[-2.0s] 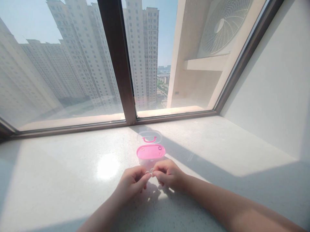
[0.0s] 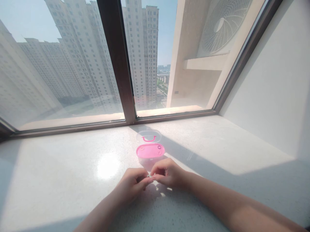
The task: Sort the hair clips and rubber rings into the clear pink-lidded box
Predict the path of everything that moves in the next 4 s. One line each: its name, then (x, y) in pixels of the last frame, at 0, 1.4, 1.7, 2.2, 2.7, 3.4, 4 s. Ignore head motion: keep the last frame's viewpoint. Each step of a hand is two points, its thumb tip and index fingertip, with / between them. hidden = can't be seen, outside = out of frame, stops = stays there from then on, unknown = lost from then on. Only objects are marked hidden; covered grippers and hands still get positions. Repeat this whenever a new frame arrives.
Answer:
small pale rubber ring: (149, 175) (151, 171) (149, 170) hidden hidden hidden (141, 153)
left hand: (153, 177)/(146, 189) (148, 174)/(154, 173) (144, 172)/(149, 170) (138, 154)/(142, 148) (141, 152)/(143, 142) (144, 152)/(144, 141) (135, 143)/(131, 135)
right hand: (152, 179)/(152, 180) (153, 175)/(153, 173) (154, 171)/(153, 171) (151, 182)/(150, 181) (151, 184)/(149, 183) (151, 184)/(149, 184) (178, 135)/(175, 136)

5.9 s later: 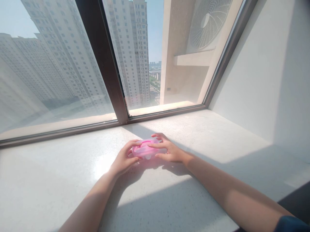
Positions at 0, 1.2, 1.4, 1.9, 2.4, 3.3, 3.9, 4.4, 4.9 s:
clear plastic box with pink handle: (146, 150) (146, 151) (147, 151) (146, 152) (146, 150) (163, 130) (179, 126) (168, 125) (172, 124)
pink oval inner tray: (146, 150) (146, 150) (147, 150) (146, 151) (146, 149) (163, 128) (179, 124) (167, 121) (172, 121)
left hand: (143, 156)/(143, 146) (145, 152)/(149, 145) (145, 152)/(149, 145) (146, 153)/(150, 146) (145, 152)/(149, 144) (132, 142)/(133, 141) (127, 146)/(120, 153) (136, 149)/(128, 157) (138, 148)/(129, 156)
right hand: (155, 156)/(148, 146) (149, 160)/(147, 148) (151, 159)/(148, 149) (149, 158)/(148, 150) (148, 157)/(148, 147) (164, 137)/(168, 123) (177, 126)/(188, 117) (168, 131)/(172, 121) unknown

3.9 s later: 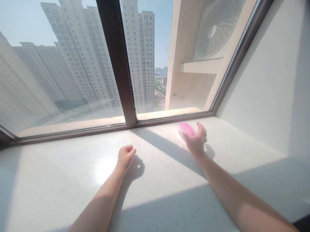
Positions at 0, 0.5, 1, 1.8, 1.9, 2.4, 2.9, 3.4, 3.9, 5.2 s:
clear plastic box with pink handle: (187, 132) (175, 130) (180, 130) (189, 130) stops
pink oval inner tray: (187, 130) (175, 126) (180, 127) (189, 128) stops
left hand: (135, 150)/(129, 156) (144, 153)/(136, 160) (145, 152)/(137, 159) (145, 151)/(138, 160) (145, 151)/(139, 160) (149, 159)/(142, 166) stops
right hand: (185, 132)/(196, 124) (175, 137)/(180, 127) unknown

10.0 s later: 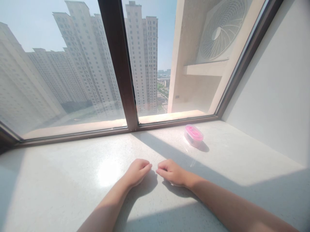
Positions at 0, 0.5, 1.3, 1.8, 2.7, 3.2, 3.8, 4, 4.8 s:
clear plastic box with pink handle: (194, 135) (194, 135) (194, 134) (184, 134) (158, 157) (152, 159) (154, 170) (156, 172) (160, 173)
pink oval inner tray: (194, 133) (194, 133) (194, 132) (184, 132) (158, 156) (152, 158) (153, 164) (155, 166) (160, 168)
left hand: (151, 165)/(143, 172) (150, 164)/(143, 171) (151, 164)/(143, 171) (150, 160)/(149, 165) (161, 172)/(156, 152) (152, 168)/(154, 151) (152, 167)/(153, 159) (155, 163)/(155, 162) (156, 156)/(155, 165)
right hand: (157, 171)/(168, 174) (165, 155)/(172, 162) (190, 135)/(201, 128) (183, 137)/(189, 127) (159, 167)/(159, 146) (164, 163)/(159, 151) (160, 173)/(155, 159) (160, 171)/(155, 163) (161, 163)/(157, 162)

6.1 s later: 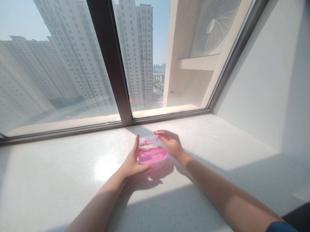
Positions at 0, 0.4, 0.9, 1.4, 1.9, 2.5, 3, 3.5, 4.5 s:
clear plastic box with pink handle: (152, 154) (152, 154) (148, 151) (149, 152) (150, 152) (149, 151) (144, 146) (121, 137) (97, 161)
pink oval inner tray: (153, 155) (152, 155) (149, 151) (150, 151) (152, 145) (151, 150) (156, 138) (157, 143) (154, 145)
bunch of metal hair clips: hidden hidden hidden hidden (154, 155) (153, 155) (149, 150) (125, 143) (109, 164)
left hand: (152, 166)/(136, 134) (150, 164)/(146, 138) (148, 159)/(141, 136) (149, 162)/(142, 138) (149, 163)/(143, 138) (150, 162)/(144, 139) (147, 157)/(139, 136) (127, 145)/(114, 127) (80, 178)/(97, 169)
right hand: (158, 136)/(156, 135) (166, 133)/(163, 130) (160, 143)/(163, 148) (161, 145)/(163, 150) (163, 139)/(163, 140) (163, 144)/(159, 143) (167, 137)/(168, 137) (165, 139)/(167, 141) (162, 138)/(162, 140)

